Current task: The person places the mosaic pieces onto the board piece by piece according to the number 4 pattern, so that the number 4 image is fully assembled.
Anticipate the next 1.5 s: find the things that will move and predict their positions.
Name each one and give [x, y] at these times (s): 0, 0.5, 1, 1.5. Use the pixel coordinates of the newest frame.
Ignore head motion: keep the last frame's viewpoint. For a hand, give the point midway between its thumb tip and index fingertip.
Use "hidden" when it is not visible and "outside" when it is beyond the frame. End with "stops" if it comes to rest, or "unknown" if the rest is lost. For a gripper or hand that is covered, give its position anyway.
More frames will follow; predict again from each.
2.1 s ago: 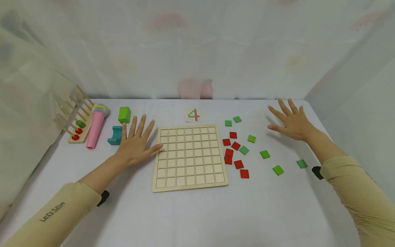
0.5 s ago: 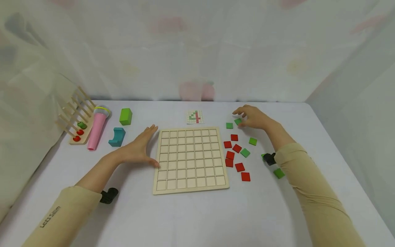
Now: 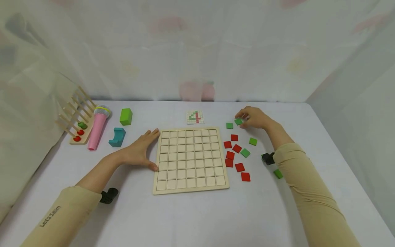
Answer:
green square tile: [239, 121] [239, 122] [239, 121] [229, 120]
right hand: [234, 122] [234, 122] [236, 122] [227, 119]

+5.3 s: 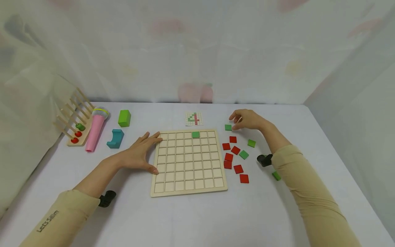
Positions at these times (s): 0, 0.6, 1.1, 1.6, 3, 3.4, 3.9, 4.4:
green square tile: [228, 128] [228, 128] [228, 127] [227, 127] [195, 133] [190, 137] [189, 141] [188, 142]
right hand: [228, 124] [225, 125] [225, 127] [224, 127] [192, 133] [184, 136] [182, 139] [183, 140]

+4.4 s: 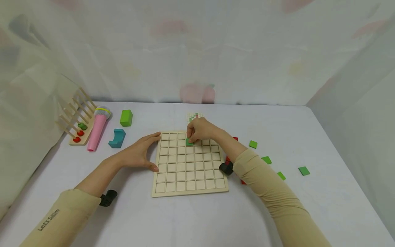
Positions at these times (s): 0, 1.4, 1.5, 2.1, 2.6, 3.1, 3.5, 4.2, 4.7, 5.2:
lime green square tile: [253, 144] [253, 144] [253, 144] [253, 144] [253, 144] [253, 144] [253, 144] [253, 145] [253, 143] [249, 136]
right hand: [184, 141] [185, 136] [188, 133] [218, 125] [237, 131] [248, 139] [249, 143] [250, 145] [250, 144] [247, 135]

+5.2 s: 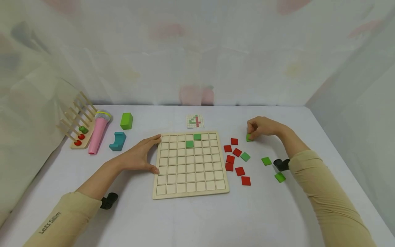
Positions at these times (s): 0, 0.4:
lime green square tile: [249, 137] [235, 130]
right hand: [246, 136] [232, 130]

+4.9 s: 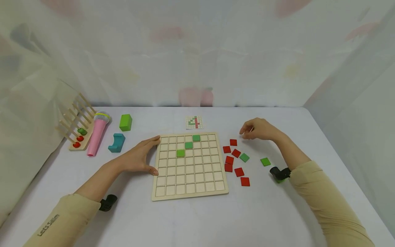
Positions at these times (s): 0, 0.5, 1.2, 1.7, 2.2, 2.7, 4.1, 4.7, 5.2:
lime green square tile: [265, 162] [265, 162] [265, 162] [266, 162] [265, 160] [262, 156] [205, 140] [181, 149] [172, 157]
right hand: [238, 136] [250, 150] [259, 161] [260, 163] [260, 163] [258, 157] [200, 139] [176, 148] [166, 155]

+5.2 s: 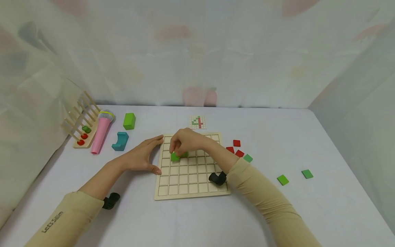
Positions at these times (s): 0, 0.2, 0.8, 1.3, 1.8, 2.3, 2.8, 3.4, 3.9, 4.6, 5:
green square tile: [307, 174] [307, 174] [307, 174] [307, 174] [307, 174] [307, 174] [307, 174] [307, 174] [307, 174] [305, 170] [299, 164]
right hand: [169, 155] [168, 158] [169, 160] [169, 160] [171, 156] [199, 143] [240, 138] [283, 150] [304, 168] [303, 171] [298, 166]

